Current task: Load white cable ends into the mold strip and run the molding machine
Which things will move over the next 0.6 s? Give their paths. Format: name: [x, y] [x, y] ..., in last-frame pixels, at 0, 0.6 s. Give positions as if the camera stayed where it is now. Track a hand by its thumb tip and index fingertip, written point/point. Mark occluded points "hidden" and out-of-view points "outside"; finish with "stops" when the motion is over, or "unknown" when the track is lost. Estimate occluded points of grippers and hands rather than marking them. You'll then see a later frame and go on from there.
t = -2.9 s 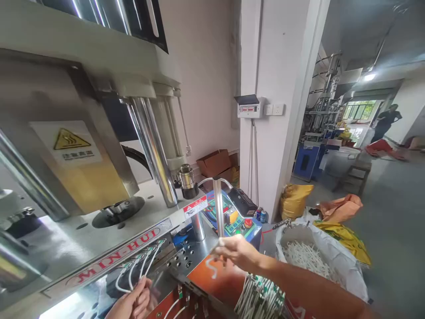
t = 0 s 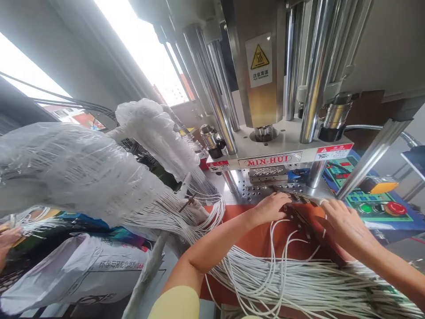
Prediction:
dark metal mold strip: [315, 230] [298, 220]
left hand: [286, 214]/[293, 204] [285, 215]/[283, 214]
right hand: [313, 222]/[315, 215] [311, 240]/[304, 220]

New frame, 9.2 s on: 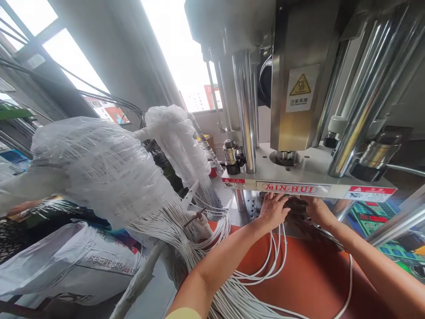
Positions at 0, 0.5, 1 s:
left hand: [290, 209]/[290, 198] [290, 200]/[290, 202] [289, 208]/[289, 199]

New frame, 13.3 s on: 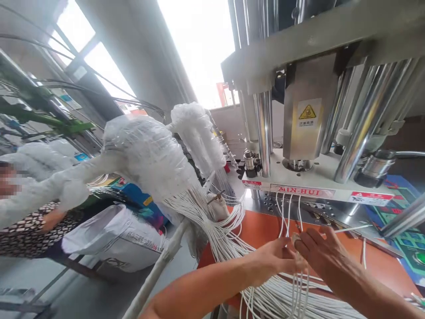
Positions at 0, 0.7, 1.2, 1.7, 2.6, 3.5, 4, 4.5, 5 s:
dark metal mold strip: [345, 229] [345, 229] [345, 229] [345, 229] [345, 229] [341, 228] [335, 230] [329, 232] [327, 231]
bunch of white cables with green tips: [297, 270] [298, 269] [294, 288] [288, 269] [287, 253] [278, 243] [321, 262] [317, 262] [317, 260]
left hand: [302, 272]/[301, 252] [311, 275]/[315, 291] [320, 278]/[320, 289] [305, 273]/[308, 281] [299, 254]/[298, 258] [293, 238]/[293, 239] [338, 265]/[331, 262] [332, 261]/[331, 261] [330, 260]/[329, 262]

